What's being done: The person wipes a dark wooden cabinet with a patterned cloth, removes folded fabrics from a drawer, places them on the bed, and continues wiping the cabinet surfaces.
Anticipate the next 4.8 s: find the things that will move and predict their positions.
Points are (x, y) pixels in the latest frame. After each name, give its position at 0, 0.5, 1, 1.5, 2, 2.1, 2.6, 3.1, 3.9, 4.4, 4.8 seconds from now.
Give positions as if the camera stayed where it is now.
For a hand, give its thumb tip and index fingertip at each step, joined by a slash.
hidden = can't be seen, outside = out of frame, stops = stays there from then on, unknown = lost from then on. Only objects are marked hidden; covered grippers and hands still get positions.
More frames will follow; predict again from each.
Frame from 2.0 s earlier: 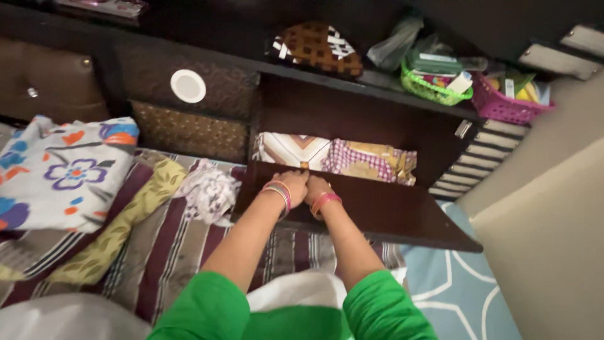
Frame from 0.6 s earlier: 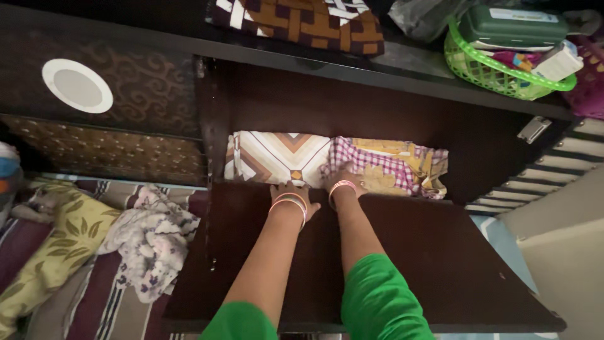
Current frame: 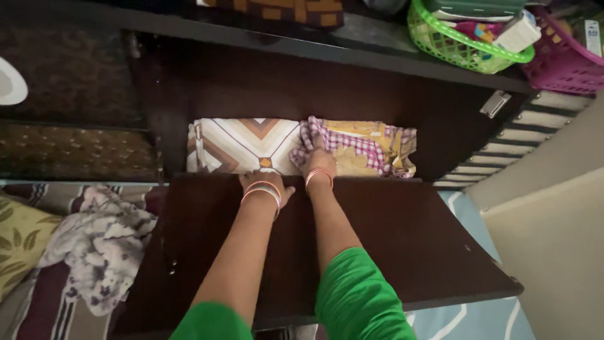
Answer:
pink checkered folded fabric with yellow flower: (355, 149) (356, 149) (370, 141) (299, 148) (250, 169) (247, 172) (185, 149) outside outside outside outside
left hand: (294, 189)/(272, 177) (292, 189)/(269, 173) (291, 188)/(268, 170) (252, 176)/(258, 170) (202, 179)/(198, 168) (198, 192)/(195, 185) outside unknown
right hand: (295, 157)/(312, 139) (294, 169)/(305, 140) (345, 133)/(349, 125) (269, 188)/(262, 175) (192, 296)/(176, 278) (175, 283)/(174, 241) (265, 237)/(223, 218) outside outside outside (19, 274)/(17, 257)

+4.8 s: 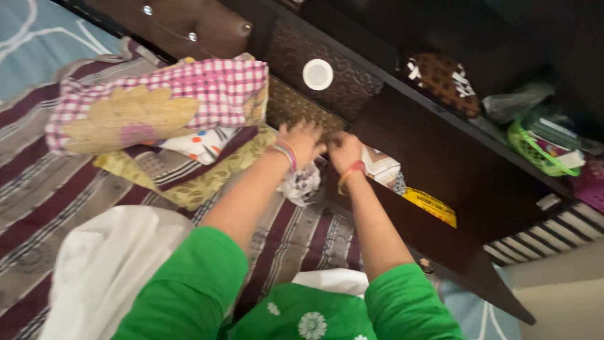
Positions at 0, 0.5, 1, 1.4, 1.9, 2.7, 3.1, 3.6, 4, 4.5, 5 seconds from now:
white and brown geometric folded fabric: (379, 168) (379, 168) (379, 168) (368, 157) (370, 156) (364, 153) (370, 152) (374, 151) (375, 149) (381, 148) (396, 148)
left hand: (324, 149)/(320, 125) (370, 195)/(374, 178) (371, 212)/(360, 187) (368, 211)/(358, 189) (364, 171)/(358, 157) (362, 169)/(350, 156) (360, 170)/(350, 159) (359, 171)/(347, 157) (358, 175)/(345, 159) (364, 175)/(355, 162) (378, 161)/(360, 157)
right hand: (330, 142)/(327, 137) (371, 189)/(376, 182) (385, 175)/(393, 177) (372, 178)/(375, 179) (371, 187)/(373, 188) (368, 179)/(370, 184) (373, 167)/(377, 170) (376, 162)/(381, 168) (374, 152)/(387, 148) (376, 164)/(387, 157) (398, 158)/(416, 163)

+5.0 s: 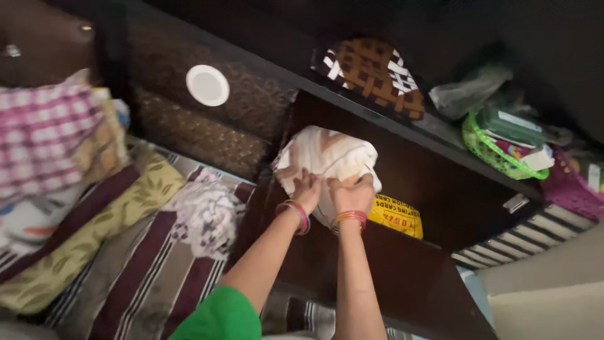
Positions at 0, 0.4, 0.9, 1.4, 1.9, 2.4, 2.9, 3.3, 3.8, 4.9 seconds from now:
white and brown geometric folded fabric: (326, 165) (346, 160) (233, 87) outside outside outside stops
white cloth with purple floral pattern: (206, 215) (206, 215) (206, 215) (206, 215) (206, 215) (206, 215) (208, 191) (213, 188) (306, 203) (347, 251)
left hand: (319, 175)/(302, 169) (328, 160)/(348, 166) (182, 89)/(168, 96) outside (9, 124)/outside (211, 158)/(200, 130) (211, 237)/(220, 200) (206, 241)/(208, 213) (321, 225)/(322, 213) (300, 281)/(315, 255)
right hand: (331, 177)/(355, 180) (357, 187)/(388, 180) (267, 192)/(333, 137) (133, 81)/(116, 79) (113, 135)/(119, 148) (225, 148)/(238, 140) (274, 217)/(290, 207) (263, 219)/(283, 207) (283, 219)/(294, 199) (353, 272)/(361, 265)

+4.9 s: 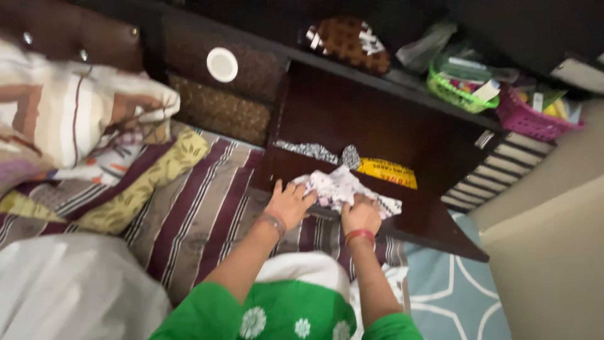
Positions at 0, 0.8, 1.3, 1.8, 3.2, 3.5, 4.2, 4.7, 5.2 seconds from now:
white cloth with purple floral pattern: (342, 192) (315, 147) (309, 69) (329, 69) (312, 103) (292, 65) (306, 73) (331, 93) (344, 120)
left hand: (306, 215)/(314, 193) (312, 139)/(309, 127) (300, 37)/(297, 13) (321, 14)/(326, 6) (292, 49)/(297, 33) (280, 63)/(276, 4) (300, 55)/(287, 55) (328, 40)/(311, 58) (350, 84)/(355, 64)
right hand: (348, 203)/(354, 199) (324, 128)/(321, 122) (336, 35)/(326, 17) (357, 23)/(353, 14) (363, 31)/(363, 25) (326, 16)/(324, 11) (339, 9)/(341, 10) (355, 42)/(353, 30) (391, 84)/(379, 75)

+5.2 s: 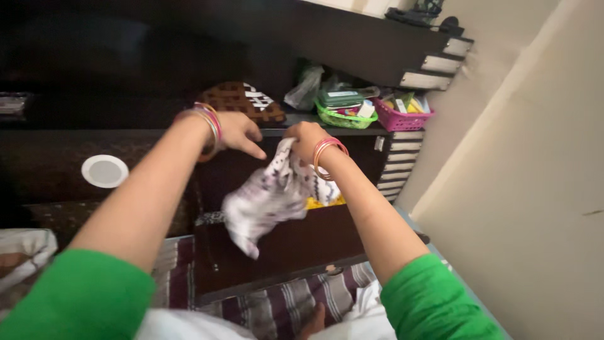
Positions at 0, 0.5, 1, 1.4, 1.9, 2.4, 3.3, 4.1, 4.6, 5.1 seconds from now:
white cloth with purple floral pattern: (272, 196) (240, 188) (255, 212) (278, 173) (269, 175) (248, 175) (237, 186) (236, 193) (237, 208) (234, 177)
left hand: (264, 160)/(260, 138) (221, 157)/(209, 150) (243, 172)/(232, 170) (236, 166)/(228, 155) (230, 181)/(231, 158) (219, 187)/(223, 167) (227, 190)/(231, 174) (223, 177)/(237, 158) (226, 179)/(236, 158) (224, 180)/(226, 161)
right hand: (298, 145)/(285, 141) (227, 144)/(227, 136) (271, 174)/(271, 173) (314, 162)/(295, 153) (301, 162)/(283, 150) (275, 145)/(259, 139) (234, 171)/(231, 173) (220, 193)/(215, 192) (220, 217)/(218, 214) (224, 177)/(218, 178)

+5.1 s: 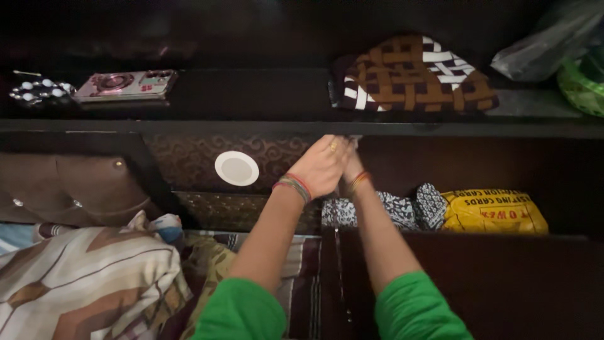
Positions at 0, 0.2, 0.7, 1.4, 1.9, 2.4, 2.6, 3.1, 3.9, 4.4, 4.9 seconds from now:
white cloth with purple floral pattern: (351, 144) (340, 192) (339, 188) (336, 198) (338, 200) (340, 181) (342, 180) (425, 165) (422, 199) (418, 191) (492, 138)
left hand: (340, 169)/(347, 141) (341, 170)/(348, 140) (340, 166)/(350, 133) (341, 162)/(348, 134) (343, 161)/(351, 134) (344, 159)/(358, 127) (346, 158)/(355, 128) (397, 169)/(421, 150) (406, 212)/(397, 204) (398, 212)/(388, 189) (483, 156)/(492, 128)
right hand: (339, 143)/(332, 140) (328, 182)/(328, 182) (329, 183)/(326, 189) (335, 191)/(336, 192) (336, 188)/(341, 188) (331, 185)/(332, 186) (345, 170)/(340, 167) (465, 98)/(453, 94) (457, 195)/(449, 183) (434, 175)/(434, 171) (534, 127)/(543, 121)

